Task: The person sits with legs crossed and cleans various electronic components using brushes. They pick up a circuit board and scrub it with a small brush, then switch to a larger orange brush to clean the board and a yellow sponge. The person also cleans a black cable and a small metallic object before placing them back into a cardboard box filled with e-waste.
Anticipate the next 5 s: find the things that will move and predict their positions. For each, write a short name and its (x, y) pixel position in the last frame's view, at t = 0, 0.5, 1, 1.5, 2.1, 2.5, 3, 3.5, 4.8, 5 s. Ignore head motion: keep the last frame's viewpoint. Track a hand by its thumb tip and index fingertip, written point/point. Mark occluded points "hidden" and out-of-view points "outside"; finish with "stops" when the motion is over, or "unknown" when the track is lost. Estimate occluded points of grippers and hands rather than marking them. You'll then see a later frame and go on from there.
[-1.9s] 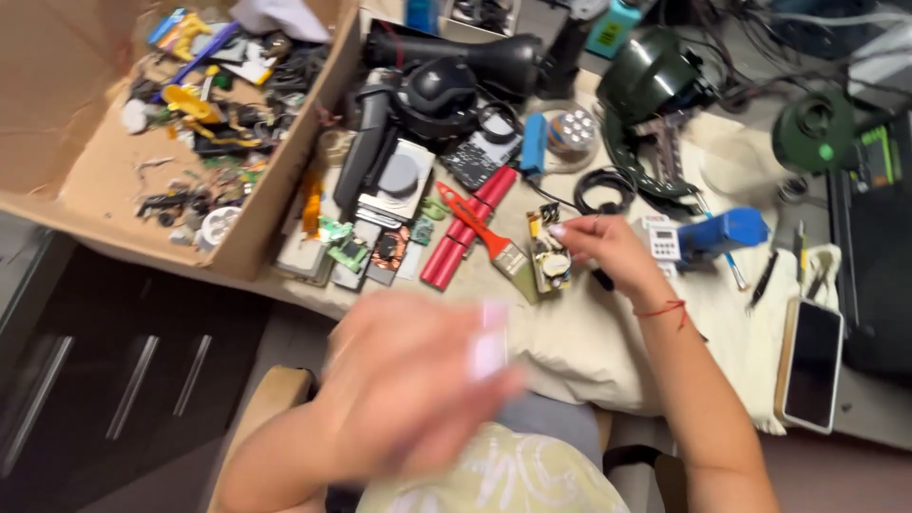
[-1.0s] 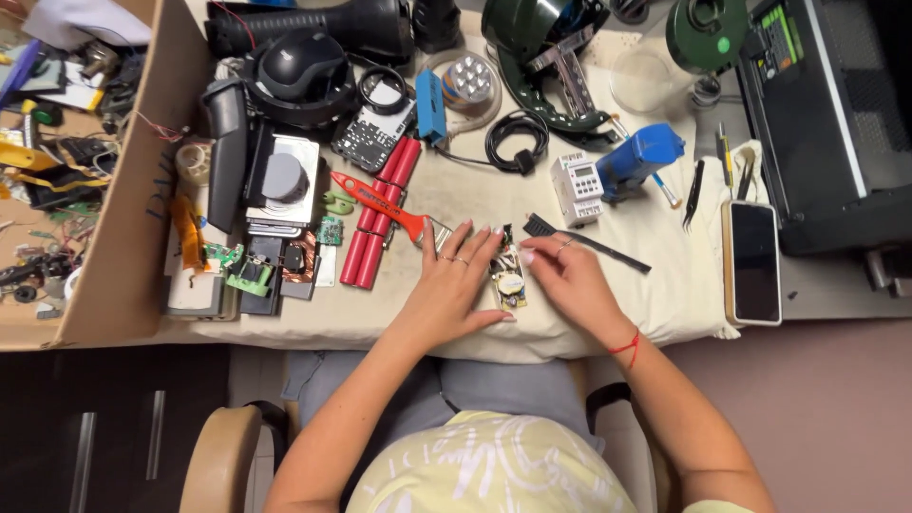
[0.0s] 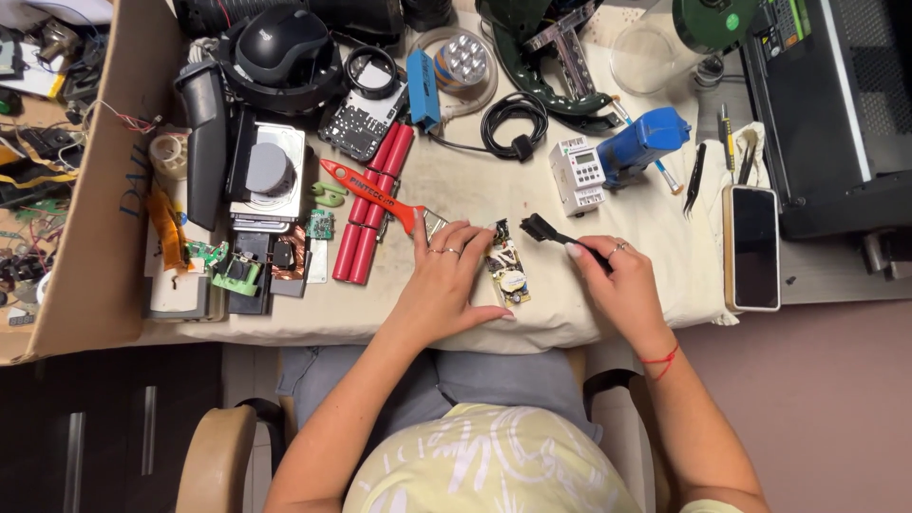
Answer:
small black brush: (576, 245) (541, 252) (545, 257) (550, 268) (553, 259) (556, 263) (565, 299) (587, 302) (571, 317) (572, 328)
left hand: (513, 316)/(493, 230) (512, 317)/(480, 212) (508, 317)/(484, 214) (509, 317)/(484, 213) (510, 316)/(488, 215) (507, 317)/(488, 216) (510, 315)/(490, 217) (509, 314)/(491, 221) (509, 318)/(491, 227) (508, 319)/(490, 229)
right hand: (575, 248)/(576, 244) (533, 246)/(544, 255) (516, 251)/(535, 261) (536, 266)/(552, 276) (526, 261)/(545, 267) (532, 263)/(549, 271) (550, 296)/(556, 305) (575, 296)/(572, 310) (562, 308)/(563, 329) (561, 316)/(565, 342)

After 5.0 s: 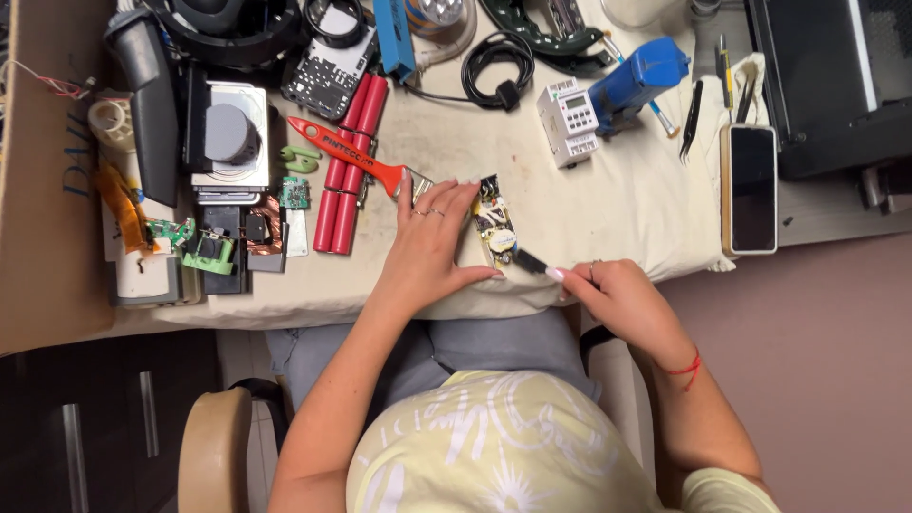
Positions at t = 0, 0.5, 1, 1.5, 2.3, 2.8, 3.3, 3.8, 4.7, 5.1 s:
small green circuit board with yellow components: (494, 221) (498, 220) (500, 218) (504, 215) (503, 217) (500, 221) (501, 219) (501, 223) (531, 225) (529, 217)
small black brush: (570, 284) (547, 310) (550, 299) (548, 297) (568, 258) (538, 225) (565, 278) (544, 245) (556, 236) (546, 213)
left hand: (503, 280)/(479, 185) (502, 277)/(475, 182) (499, 276)/(478, 182) (505, 278)/(484, 179) (509, 274)/(486, 183) (507, 274)/(481, 185) (506, 276)/(481, 185) (502, 277)/(485, 181) (547, 259)/(520, 164) (547, 260)/(512, 157)
right hand: (558, 273)/(563, 299) (538, 298)/(542, 323) (540, 293)/(544, 316) (540, 287)/(545, 309) (568, 249)/(550, 230) (529, 198)/(512, 180) (559, 260)/(540, 242) (545, 230)/(526, 211) (571, 239)/(539, 208) (557, 218)/(530, 181)

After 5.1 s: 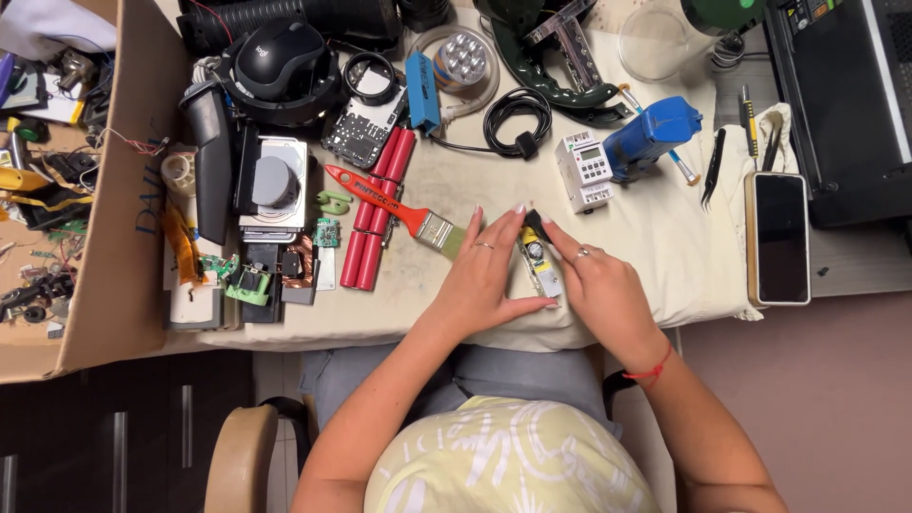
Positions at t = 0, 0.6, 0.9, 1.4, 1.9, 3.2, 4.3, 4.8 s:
small black brush: (560, 258) (566, 260) (572, 284) (567, 279) (580, 296) (591, 321) (587, 321) (604, 301)
left hand: (558, 304)/(524, 206) (545, 304)/(529, 213) (548, 300)/(525, 208) (541, 303)/(522, 210) (548, 303)/(526, 211) (542, 304)/(533, 266) (539, 306)/(532, 256) (541, 308)/(535, 255)
right hand: (570, 263)/(544, 226) (577, 263)/(552, 227) (579, 273)/(555, 245) (572, 283)/(544, 253) (587, 295)/(555, 268) (592, 323)/(554, 298) (590, 320)/(550, 296) (610, 310)/(575, 283)

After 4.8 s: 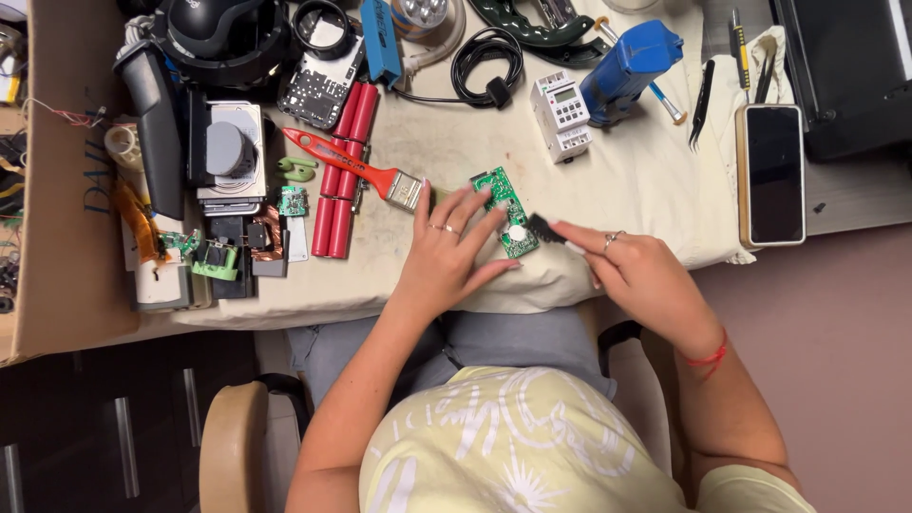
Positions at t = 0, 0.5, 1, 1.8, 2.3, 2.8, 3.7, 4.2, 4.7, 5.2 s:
small black brush: (581, 251) (578, 224) (554, 191) (537, 183) (563, 177) (595, 194) (619, 182) (573, 223) (559, 238) (651, 192)
orange-handled paintbrush: (369, 174) (369, 174) (369, 174) (369, 174) (369, 174) (369, 174) (383, 208) (380, 213) stops
left hand: (517, 263)/(506, 208) (508, 260)/(500, 229) (504, 259)/(500, 232) (501, 257)/(496, 229) (500, 255)/(494, 228) (460, 236)/(449, 173) (379, 215)/(400, 191) (473, 244)/(482, 204) (512, 243)/(520, 226) (450, 237)/(439, 220)
right hand: (589, 260)/(551, 235) (581, 235)/(545, 206) (552, 202)/(521, 181) (534, 185)/(505, 163) (555, 170)/(543, 156) (584, 196)/(582, 184) (592, 186)/(594, 173) (552, 225)/(548, 215) (543, 237)/(537, 227) (618, 185)/(621, 176)

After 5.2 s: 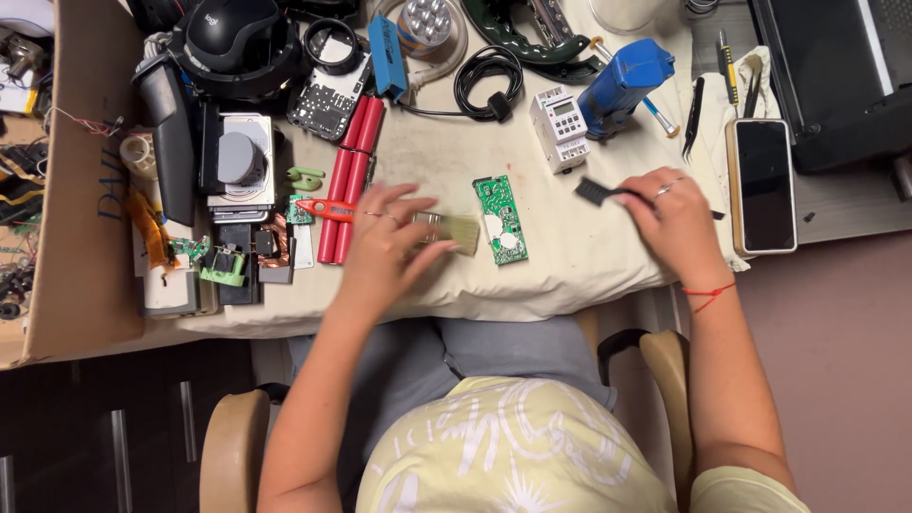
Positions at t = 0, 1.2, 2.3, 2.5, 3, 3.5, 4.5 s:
orange-handled paintbrush: (385, 221) (561, 252) (543, 139) (545, 146) (566, 159) (560, 147) (543, 191)
left hand: (455, 244)/(444, 227) (508, 253)/(496, 208) (505, 277)/(464, 163) (504, 276)/(466, 164) (501, 275)/(473, 173) stops
right hand: (616, 196)/(619, 187) (532, 245)/(523, 200) (488, 177)/(499, 174) (494, 183)/(494, 171) (507, 165)/(509, 154) (510, 183)/(507, 175) (492, 211)/(488, 201)

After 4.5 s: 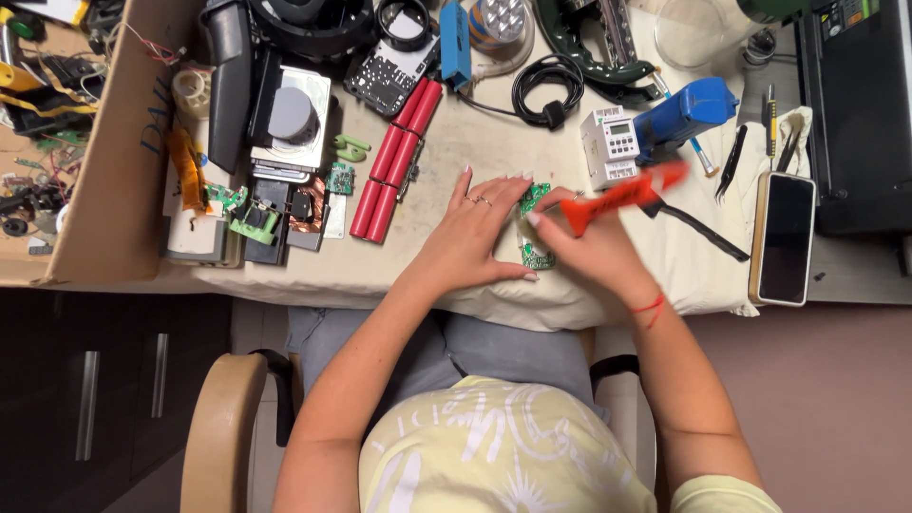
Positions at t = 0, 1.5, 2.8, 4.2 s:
small green circuit board with yellow components: (533, 228) (536, 222) (544, 235) (519, 240)
orange-handled paintbrush: (598, 205) (593, 242) (679, 226) (591, 162)
left hand: (534, 280)/(529, 181) (533, 280)/(531, 183) (544, 277)/(568, 177) (517, 286)/(514, 186)
right hand: (540, 216)/(536, 206) (546, 262)/(535, 252) (605, 219)/(606, 212) (523, 172)/(528, 158)

